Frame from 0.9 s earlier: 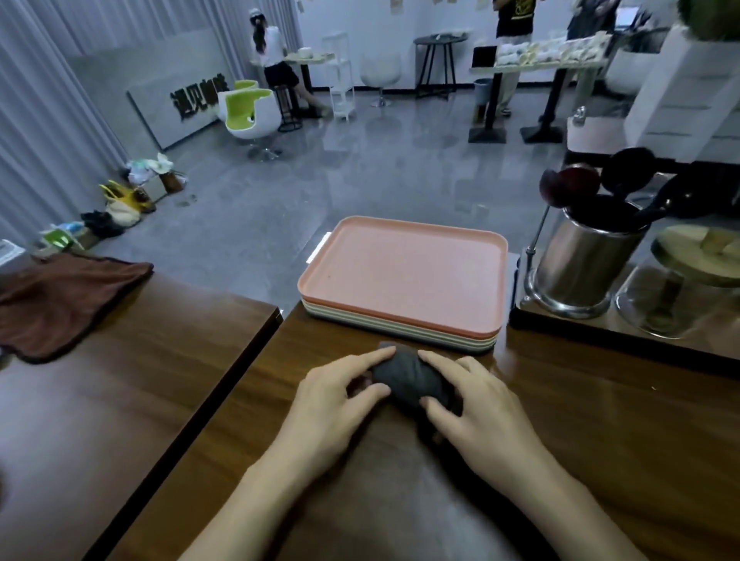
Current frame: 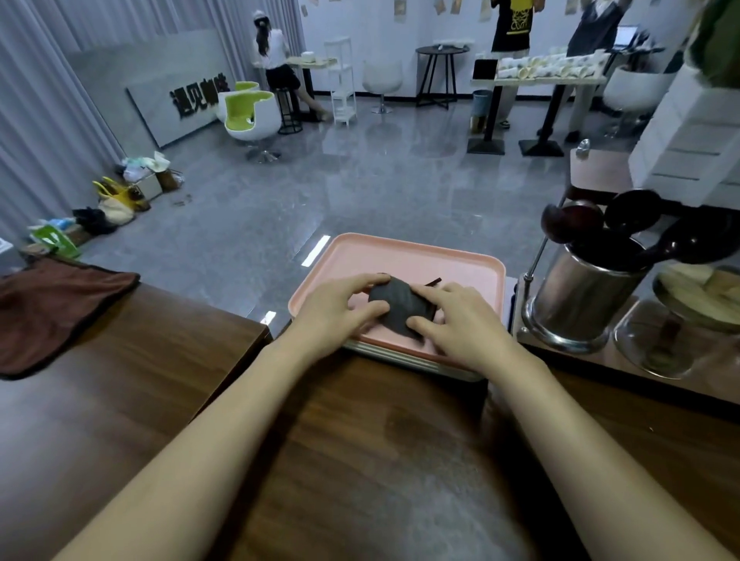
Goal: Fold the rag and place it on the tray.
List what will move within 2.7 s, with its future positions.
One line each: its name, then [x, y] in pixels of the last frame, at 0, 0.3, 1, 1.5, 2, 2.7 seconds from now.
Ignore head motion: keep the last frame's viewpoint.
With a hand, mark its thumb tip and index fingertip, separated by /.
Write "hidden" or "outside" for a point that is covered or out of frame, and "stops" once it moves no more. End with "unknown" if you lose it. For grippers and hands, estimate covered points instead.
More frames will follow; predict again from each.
right hand: [410, 314]/[412, 279] [405, 317]/[412, 278] [413, 316]/[410, 277] [431, 309]/[418, 283] [417, 311]/[418, 277] [398, 311]/[399, 281]

